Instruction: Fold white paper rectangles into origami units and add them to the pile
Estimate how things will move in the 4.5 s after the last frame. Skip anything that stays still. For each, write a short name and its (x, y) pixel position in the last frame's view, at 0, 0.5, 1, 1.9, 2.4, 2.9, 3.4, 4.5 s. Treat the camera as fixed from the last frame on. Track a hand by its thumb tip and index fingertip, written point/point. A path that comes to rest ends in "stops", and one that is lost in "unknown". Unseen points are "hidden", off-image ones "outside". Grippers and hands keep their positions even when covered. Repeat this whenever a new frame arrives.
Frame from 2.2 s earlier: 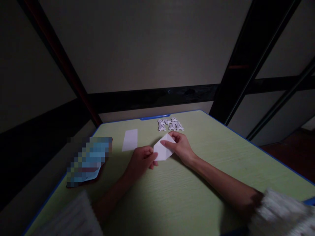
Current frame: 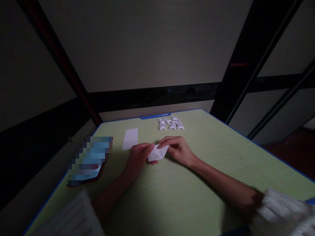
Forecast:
left hand: (156, 145)/(157, 153) (153, 145)/(156, 149) (157, 148)/(160, 152) (156, 147)/(158, 150) (156, 147)/(158, 150) (157, 149)/(159, 149) (157, 149)/(157, 151) (160, 149)/(158, 145)
right hand: (164, 148)/(156, 150) (163, 142)/(159, 144) (159, 147)/(159, 150) (157, 148)/(157, 146) (160, 147)/(159, 143) (162, 146)/(161, 142) (159, 152)/(159, 146) (157, 144)/(160, 145)

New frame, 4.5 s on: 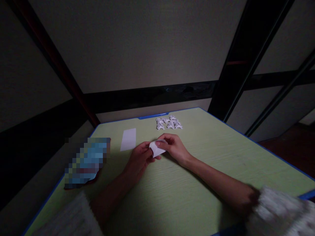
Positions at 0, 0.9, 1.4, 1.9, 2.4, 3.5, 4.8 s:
left hand: (157, 149)/(156, 145) (157, 146)/(157, 149) (152, 146)/(155, 148) (153, 146)/(157, 150) (154, 146)/(155, 153) (154, 146)/(155, 152) (153, 144)/(152, 152)
right hand: (154, 144)/(158, 144) (155, 146)/(155, 143) (160, 148)/(151, 146) (155, 145)/(157, 148) (156, 144)/(159, 148) (157, 141)/(161, 149) (152, 150)/(157, 152)

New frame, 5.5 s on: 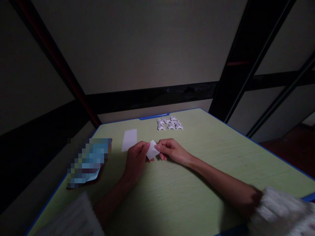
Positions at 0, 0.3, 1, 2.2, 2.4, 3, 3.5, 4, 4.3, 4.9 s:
left hand: (150, 144)/(152, 152) (154, 144)/(154, 153) (152, 144)/(152, 153) (154, 150)/(153, 157) (156, 151)/(155, 156) (157, 150)/(157, 157) (159, 150)/(156, 158) (158, 151)/(154, 157) (159, 151)/(157, 158) (159, 150)/(154, 158)
right hand: (155, 147)/(160, 155) (155, 147)/(161, 158) (155, 152)/(159, 153) (158, 153)/(156, 155) (156, 150)/(158, 152) (157, 147)/(160, 148) (155, 146)/(159, 148) (156, 145)/(161, 152) (156, 146)/(163, 152) (156, 145)/(161, 150)

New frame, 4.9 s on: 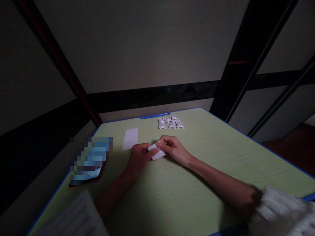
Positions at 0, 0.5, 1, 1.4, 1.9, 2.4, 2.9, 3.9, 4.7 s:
folded white paper: (157, 151) (161, 147) (156, 142) (161, 147) (160, 150) (158, 153) (157, 152) (157, 148) (154, 143)
left hand: (159, 149)/(155, 157) (161, 150)/(162, 157) (156, 146)/(158, 151) (159, 149)/(158, 140) (159, 150)/(159, 151) (158, 149)/(153, 150) (157, 148)/(151, 143) (155, 146)/(151, 155) (154, 143)/(156, 148)
right hand: (156, 144)/(161, 149) (160, 138)/(163, 144) (156, 143)/(159, 146) (160, 137)/(163, 147) (157, 141)/(162, 149) (156, 146)/(161, 153) (153, 154)/(159, 155) (156, 148)/(160, 145) (156, 150)/(156, 137)

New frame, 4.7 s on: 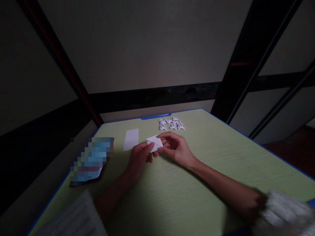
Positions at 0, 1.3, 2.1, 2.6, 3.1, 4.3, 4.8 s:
folded white paper: (155, 144) (156, 147) (156, 148) (155, 148) (157, 151) (163, 147) (161, 152)
left hand: (155, 143)/(157, 149) (157, 146)/(156, 153) (159, 146)/(160, 149) (158, 146)/(159, 149) (160, 148)/(159, 153) stops
right hand: (158, 151)/(157, 138) (159, 145)/(159, 147) (159, 143)/(161, 145) (158, 144)/(161, 150) (160, 145)/(164, 152) (160, 140)/(164, 145) (158, 145)/(162, 150)

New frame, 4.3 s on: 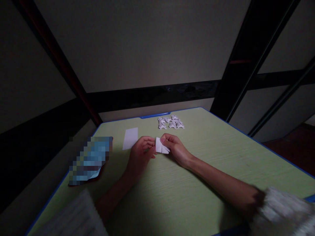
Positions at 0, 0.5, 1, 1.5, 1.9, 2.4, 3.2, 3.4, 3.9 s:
folded white paper: (161, 146) (160, 151) (158, 151) (158, 152) (160, 153) (157, 149) (155, 151) stops
left hand: (157, 148)/(156, 142) (158, 148)/(157, 151) (157, 146)/(152, 149) (157, 146)/(154, 143) (157, 146)/(154, 156) (153, 143)/(149, 154) (158, 147)/(156, 153) (157, 147)/(156, 152) (159, 149)/(159, 153)
right hand: (159, 138)/(163, 144) (157, 144)/(161, 148) (157, 145)/(160, 149) (154, 153)/(159, 154) (156, 154)/(159, 153) (155, 155)/(159, 150) (159, 148)/(157, 147) (159, 149)/(158, 151) (158, 151)/(156, 148)

